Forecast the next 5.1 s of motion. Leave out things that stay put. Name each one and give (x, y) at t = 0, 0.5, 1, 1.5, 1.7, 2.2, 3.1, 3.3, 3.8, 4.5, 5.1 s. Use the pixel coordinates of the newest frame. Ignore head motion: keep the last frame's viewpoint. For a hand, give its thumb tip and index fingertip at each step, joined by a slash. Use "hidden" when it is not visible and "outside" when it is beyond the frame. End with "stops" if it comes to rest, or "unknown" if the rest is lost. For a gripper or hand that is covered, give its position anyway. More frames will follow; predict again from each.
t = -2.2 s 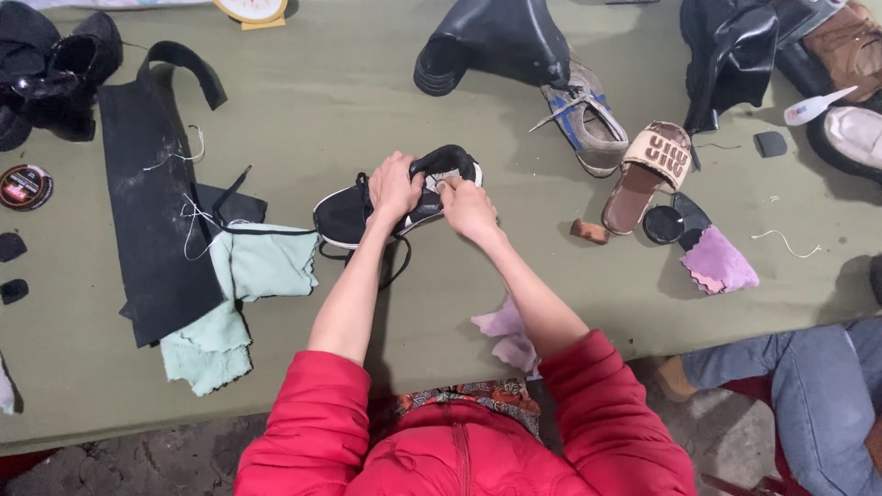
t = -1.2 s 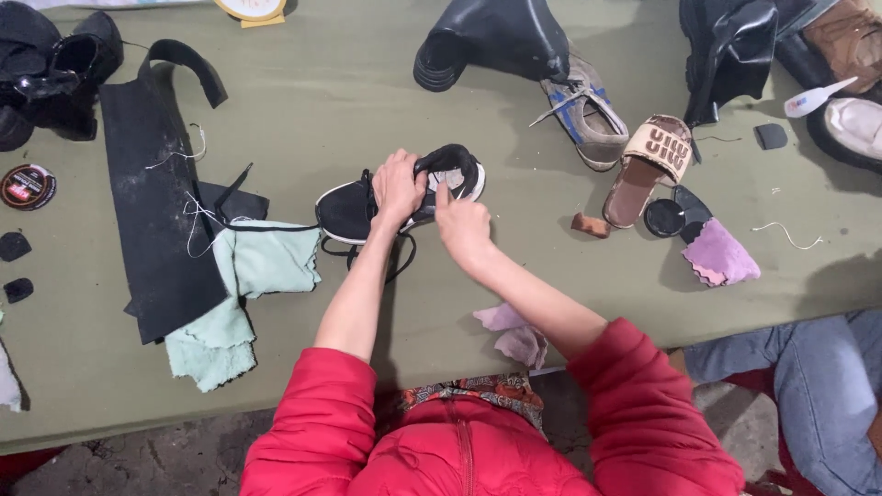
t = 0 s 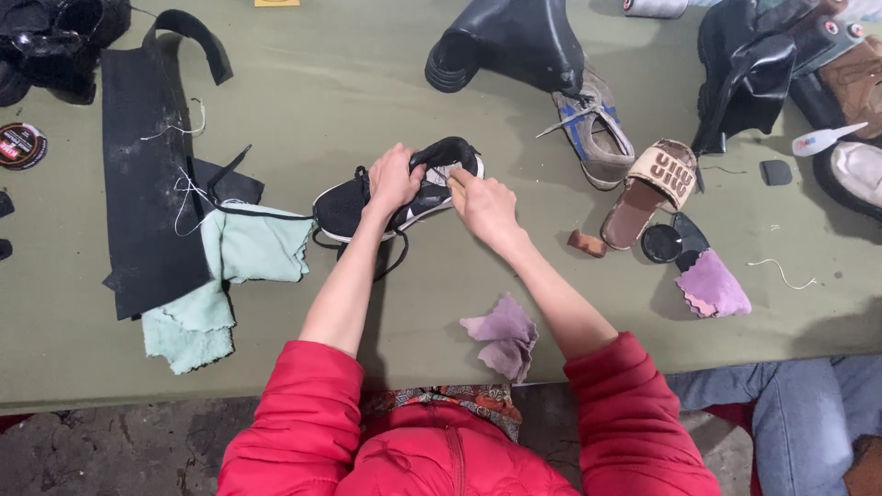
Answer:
black sneaker with white sole: (397, 194) (398, 193) (399, 194) (399, 194) (400, 194) (399, 193) (398, 193) (398, 192) (399, 193) (401, 195) (429, 239)
left hand: (422, 167)/(420, 158) (422, 167)/(420, 157) (424, 168)/(420, 159) (424, 168)/(420, 158) (425, 168)/(421, 158) (424, 169)/(422, 156) (423, 166)/(426, 156) (422, 165)/(425, 156) (423, 167)/(425, 158) (426, 174)/(431, 158) (459, 251)/(461, 238)
right hand: (452, 186)/(450, 176) (449, 194)/(448, 180) (455, 193)/(453, 182) (453, 195)/(452, 185) (451, 194)/(451, 185) (449, 193)/(451, 186) (445, 197)/(444, 188) (448, 186)/(448, 180) (446, 190)/(447, 183) (444, 195)/(446, 179) (468, 251)/(462, 247)

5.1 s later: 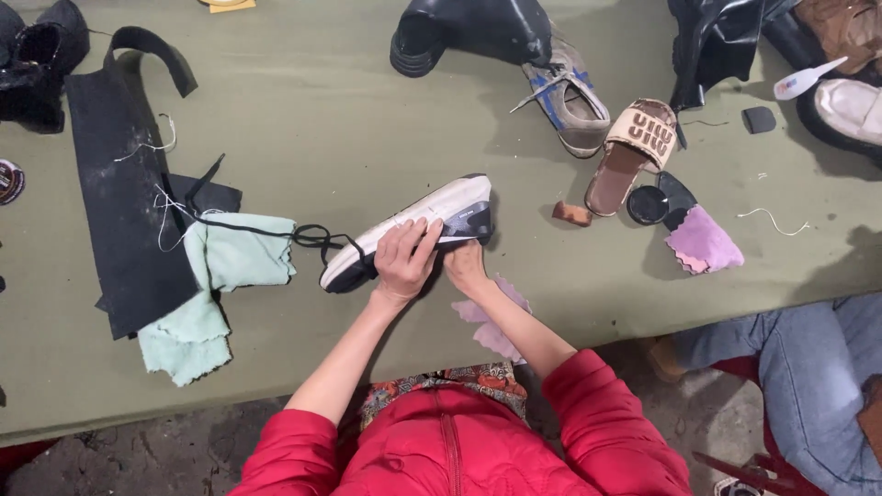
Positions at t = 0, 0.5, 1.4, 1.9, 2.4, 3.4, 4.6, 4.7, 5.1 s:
left hand: (438, 240)/(439, 227) (428, 223)/(423, 206) (421, 207)/(420, 205) (419, 200)/(419, 199) (417, 196)/(417, 192) (426, 179)/(421, 183) (416, 190)/(415, 189) stops
right hand: (450, 239)/(444, 236) (452, 240)/(446, 230) (448, 235)/(448, 216) stops

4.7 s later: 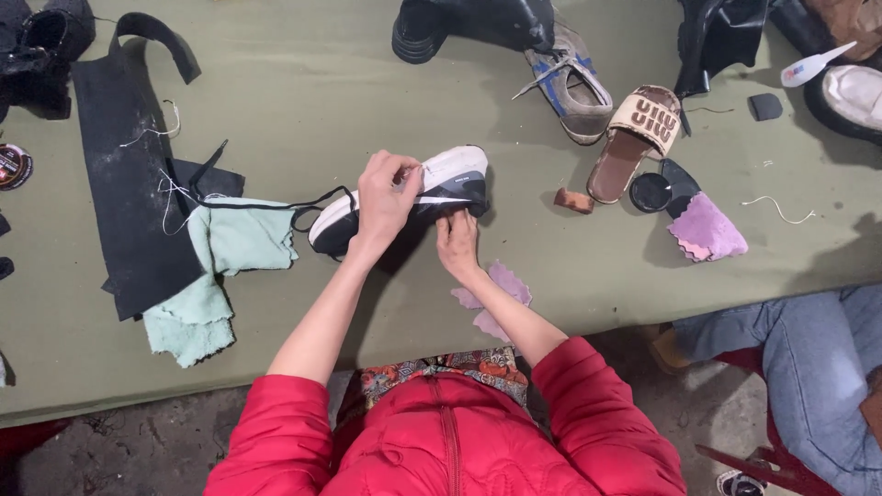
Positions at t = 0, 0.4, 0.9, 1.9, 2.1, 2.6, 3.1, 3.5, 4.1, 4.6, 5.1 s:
black sneaker with white sole: (400, 204) (400, 204) (401, 204) (401, 187) (401, 184) (399, 182) (393, 174) (388, 170) (393, 176) (404, 200) (394, 180)
awl with wooden handle: hidden hidden hidden (451, 200) (452, 197) (447, 196) (448, 212) (461, 201) (475, 205) (485, 229) (549, 224)
white stitching thread: (423, 169) (425, 169) (421, 168) hidden hidden hidden (438, 166) (447, 161) (447, 177) stops
left hand: (418, 170)/(416, 169) (419, 175)/(417, 175) (412, 172)/(413, 168) (438, 194)/(431, 157) (431, 178)/(431, 155) (432, 174)/(429, 151) (422, 164)/(417, 137) (417, 153)/(416, 133) (420, 170)/(421, 147) (430, 196)/(425, 179) (428, 181)/(426, 150)
right hand: (448, 220)/(450, 199) (448, 219)/(450, 198) (448, 218)/(451, 197) (446, 204)/(445, 186) (448, 200)/(449, 180) (441, 205)/(449, 177) (445, 227)/(451, 189) (455, 209)/(455, 192) (479, 220)/(476, 191) (489, 247)/(487, 215) (550, 237)/(557, 201)

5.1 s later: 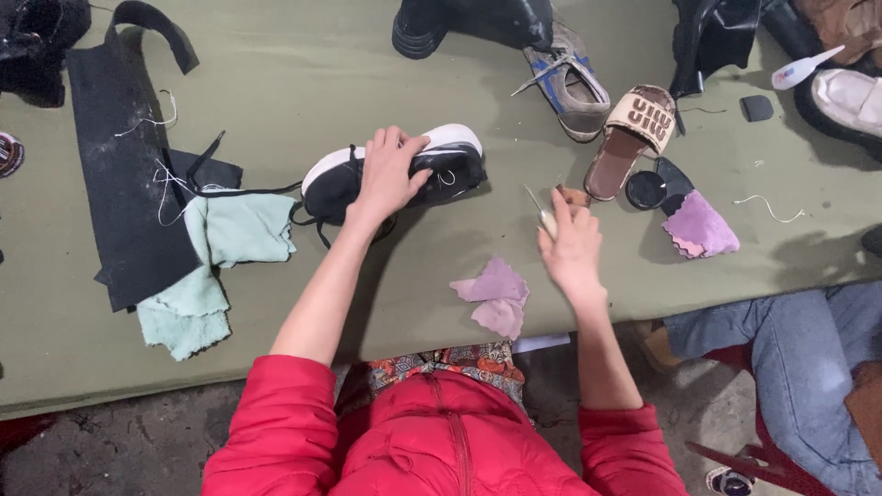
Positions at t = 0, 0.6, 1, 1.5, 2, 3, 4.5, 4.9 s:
black sneaker with white sole: (393, 174) (391, 167) (389, 164) (389, 166) (389, 167) (379, 157) stops
awl with wooden handle: (546, 219) (574, 224) stops
white stitching thread: (446, 178) (442, 168) (436, 165) (435, 169) (437, 169) (425, 144) stops
left hand: (427, 175)/(425, 144) (419, 138)/(424, 131) (417, 134)/(419, 130) (418, 138)/(420, 133) stops
right hand: (547, 231)/(555, 196) (447, 177)/(451, 164) (448, 169)/(444, 167) (445, 171)/(440, 168) (447, 164)/(444, 162) (435, 136)/(432, 132) (436, 166)/(439, 140) (437, 170)/(441, 143)

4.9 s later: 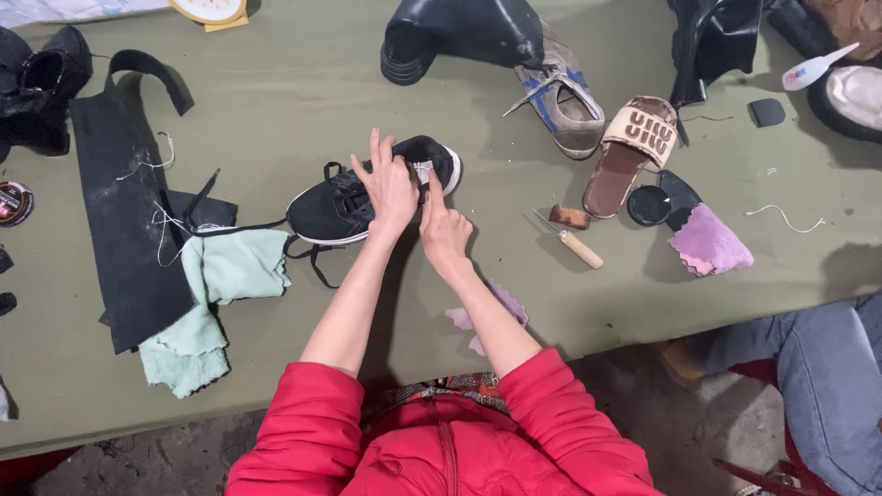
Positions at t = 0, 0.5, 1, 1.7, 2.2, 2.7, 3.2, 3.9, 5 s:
black sneaker with white sole: (373, 193) (374, 192) (374, 192) (377, 190) (379, 195) (389, 211) stops
left hand: (406, 170)/(404, 166) (420, 177)/(413, 174) (410, 169)/(406, 170) (413, 167)/(407, 168) (417, 166)/(411, 169) (435, 205)/(432, 199) (428, 230)/(431, 220) (417, 181)/(415, 182) (411, 205)/(412, 154)
right hand: (427, 198)/(430, 171) (427, 202)/(429, 173) (427, 203)/(427, 174) (421, 176)/(415, 170) (431, 184)/(427, 169) (440, 192)/(439, 191) (437, 198)/(450, 213) (439, 203)/(447, 213) (432, 200)/(438, 206)

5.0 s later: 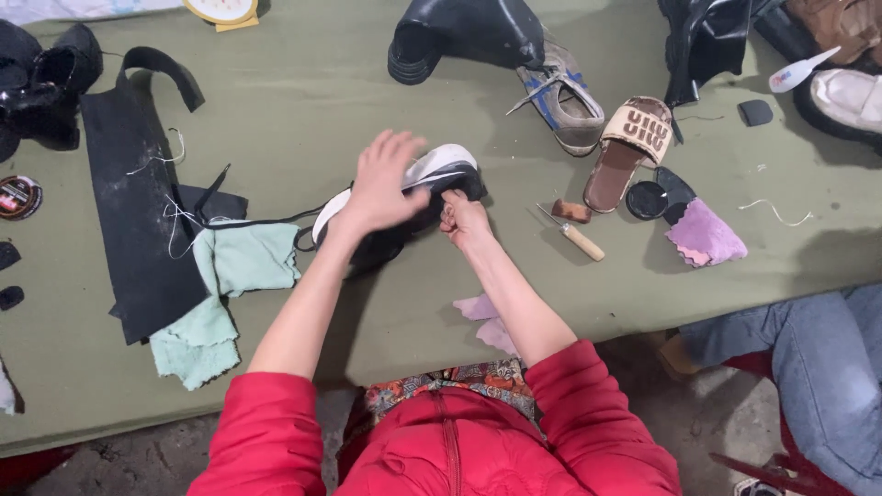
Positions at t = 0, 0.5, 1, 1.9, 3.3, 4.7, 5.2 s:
white stitching thread: hidden (436, 189) (437, 188) (437, 195) (435, 200) (438, 195) (416, 163)
left hand: (423, 193)/(425, 144) (419, 179)/(422, 168) (419, 179)/(419, 169) (406, 159)/(419, 154) (398, 131)/(398, 131) (380, 135)/(386, 135) (391, 121)/(394, 121)
right hand: (441, 192)/(447, 197) (437, 183)/(436, 184) (440, 184)/(437, 184) (440, 187)/(438, 193) (433, 192)/(429, 197) (468, 190)/(480, 158) (455, 176)/(457, 164)

